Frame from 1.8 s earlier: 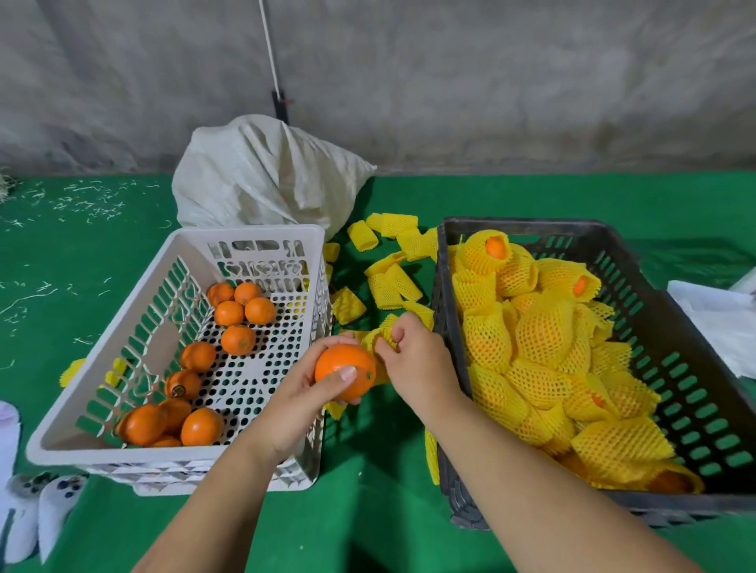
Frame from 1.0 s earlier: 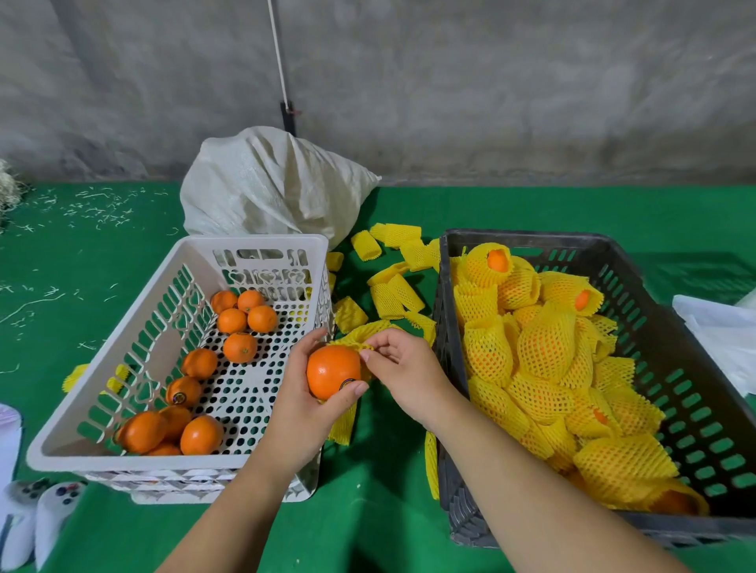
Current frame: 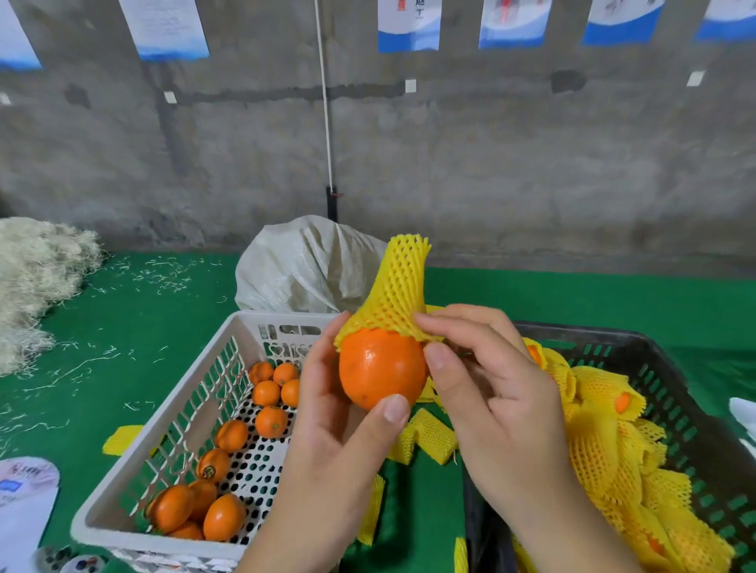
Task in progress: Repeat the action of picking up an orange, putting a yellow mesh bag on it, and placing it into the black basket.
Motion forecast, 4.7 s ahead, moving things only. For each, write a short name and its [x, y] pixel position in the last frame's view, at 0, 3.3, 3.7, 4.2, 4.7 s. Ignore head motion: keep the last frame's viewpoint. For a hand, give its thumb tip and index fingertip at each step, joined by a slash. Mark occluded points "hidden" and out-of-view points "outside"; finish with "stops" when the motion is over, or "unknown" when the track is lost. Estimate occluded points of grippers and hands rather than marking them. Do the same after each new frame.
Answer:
orange: [382, 367] [498, 437] [558, 388] [560, 403] [560, 403]
yellow mesh sleeve: [393, 295] [495, 424] [558, 384] [560, 401] [560, 401]
left hand: [416, 400]/[355, 315] [488, 497]/[491, 460] [444, 468]/[453, 444] [333, 448]/[336, 442] [296, 441]/[299, 393]
right hand: [438, 346]/[420, 315] [529, 411]/[512, 400] [542, 409]/[586, 358] [429, 433]/[435, 389] [417, 469]/[409, 444]

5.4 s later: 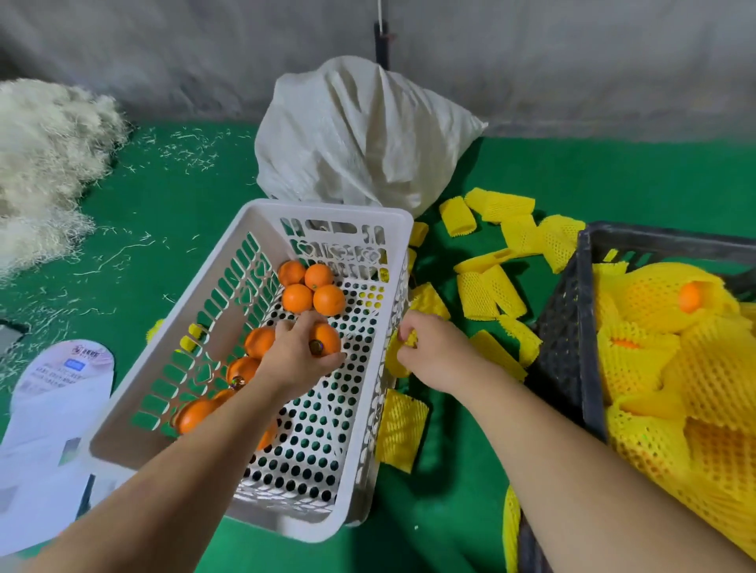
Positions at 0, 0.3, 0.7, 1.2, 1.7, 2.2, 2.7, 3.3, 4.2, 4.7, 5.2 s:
orange: [323, 340] [363, 369] [431, 467] [410, 427] [372, 412] [397, 414] [406, 404] [401, 396] [404, 400] [418, 403] [409, 395]
yellow mesh sleeve: [399, 352] [418, 360] [450, 382] [440, 374] [420, 374] [424, 361] [421, 361] [414, 364] [405, 372] [417, 379] [408, 374]
left hand: [344, 353]/[327, 321] [375, 372]/[359, 323] [444, 490]/[442, 416] [443, 453]/[406, 383] [397, 421]/[389, 376] [422, 449]/[396, 388] [422, 444]/[396, 370] [416, 431]/[375, 357] [421, 432]/[382, 373] [429, 434]/[401, 378] [425, 440]/[385, 368]
right hand: [403, 349]/[403, 344] [421, 366]/[406, 331] [464, 400]/[467, 363] [463, 400]/[456, 398] [431, 432]/[412, 415] [440, 401]/[432, 390] [449, 405]/[443, 389] [434, 412]/[439, 369] [459, 400]/[447, 384] [464, 400]/[455, 381] [451, 400]/[442, 357]

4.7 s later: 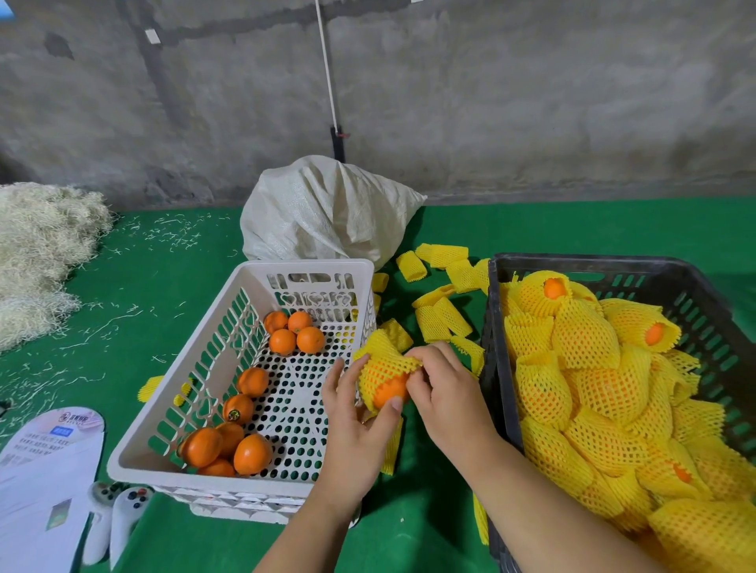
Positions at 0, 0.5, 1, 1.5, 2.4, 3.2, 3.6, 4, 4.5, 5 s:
orange: [386, 382] [380, 378] [380, 377] [366, 372] [403, 370] [605, 438] stops
yellow mesh sleeve: [384, 364] [378, 362] [381, 365] [367, 361] [403, 367] [606, 438] stops
orange: [252, 455] [252, 455] [252, 455] [252, 455] [252, 455] [252, 455] [252, 455] [266, 442] [289, 421] [319, 392]
yellow mesh sleeve: [391, 449] [391, 449] [391, 449] [391, 449] [391, 449] [391, 449] [391, 449] [391, 449] [380, 432] [369, 397]
left hand: [395, 397]/[372, 358] [392, 397]/[360, 354] [388, 391]/[354, 360] [373, 382]/[345, 357] [378, 410]/[363, 362] [365, 415]/[373, 400] [315, 418]/[327, 394] unknown
right hand: [416, 367]/[408, 357] [407, 371]/[399, 344] [400, 382]/[396, 349] [401, 384]/[395, 368] [382, 398]/[413, 331] [574, 485]/[608, 494] [397, 462]/[404, 406] unknown

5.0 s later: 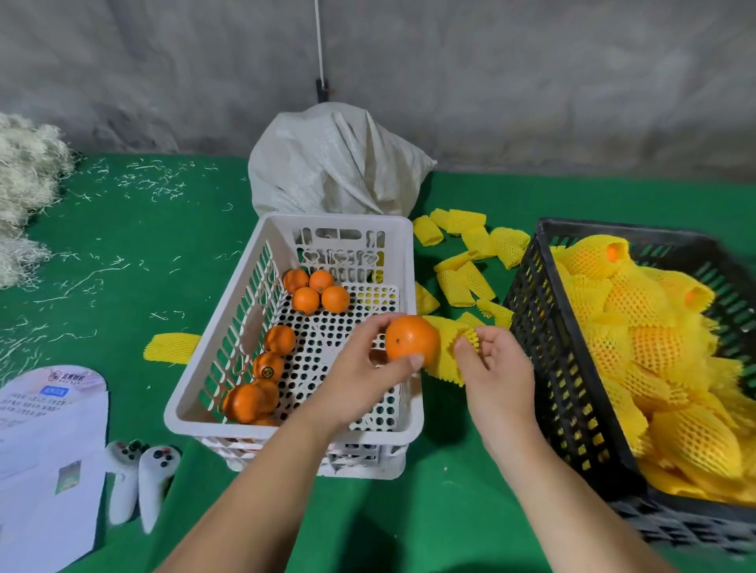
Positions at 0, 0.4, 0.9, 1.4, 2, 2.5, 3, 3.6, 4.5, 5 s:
orange: [411, 341] [433, 354] [439, 365] [406, 346] [414, 345] [410, 342] [439, 361] [491, 383] [602, 392] [666, 396]
yellow mesh sleeve: [449, 348] [470, 328] [454, 320] [436, 323] [424, 332] [413, 339] [440, 356] [489, 379] [657, 394] [657, 394]
left hand: [421, 357]/[408, 319] [429, 355]/[431, 336] [442, 367]/[442, 350] [420, 354]/[404, 330] [434, 364]/[404, 338] [438, 376]/[403, 329] [452, 392]/[426, 335] [500, 421]/[497, 351] [396, 378]/[404, 356] [386, 364]/[387, 328]
right hand: [457, 337]/[467, 332] [473, 327]/[485, 334] [464, 349]/[462, 339] [436, 374]/[433, 363] [441, 374]/[439, 359] [444, 377]/[443, 362] [432, 341]/[439, 321] [495, 353]/[499, 336] [615, 395]/[629, 372] [469, 382]/[489, 320]

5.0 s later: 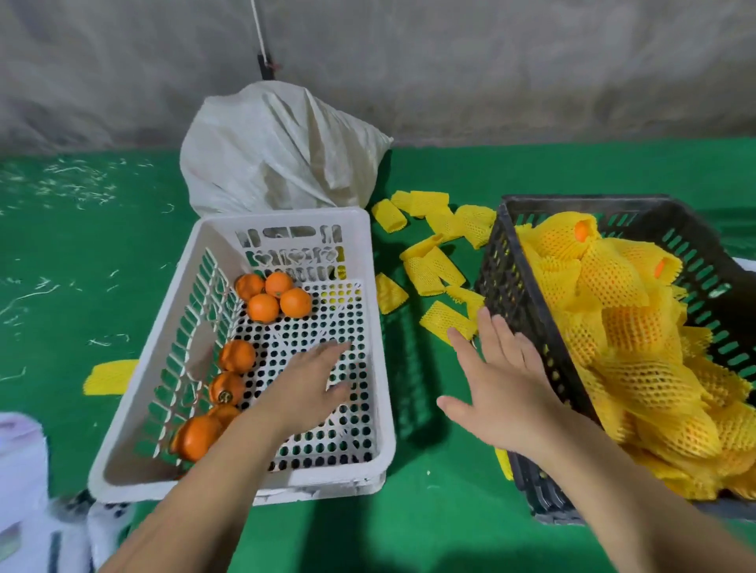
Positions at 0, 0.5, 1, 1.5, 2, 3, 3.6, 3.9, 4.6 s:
orange: [295, 302] [295, 302] [289, 319] [333, 311] [399, 387] [422, 426] [386, 375] [398, 367] [387, 374]
yellow mesh sleeve: [448, 323] [448, 323] [417, 313] [412, 337] [429, 335] [442, 382] [414, 358] [403, 341] [387, 360]
left hand: [350, 376]/[348, 335] [318, 319]/[319, 282] [293, 333]/[292, 303] [352, 317]/[323, 293] [403, 399]/[392, 371] [433, 431]/[422, 392] [399, 381]/[377, 344] [407, 401]/[381, 341] [402, 393]/[386, 343]
right hand: [439, 390]/[455, 318] [453, 360]/[440, 338] [416, 329]/[414, 313] [423, 350]/[419, 317] [448, 353]/[463, 325] [441, 356]/[474, 402] [399, 417]/[423, 425] [425, 382]/[431, 369] [432, 387]/[416, 350]

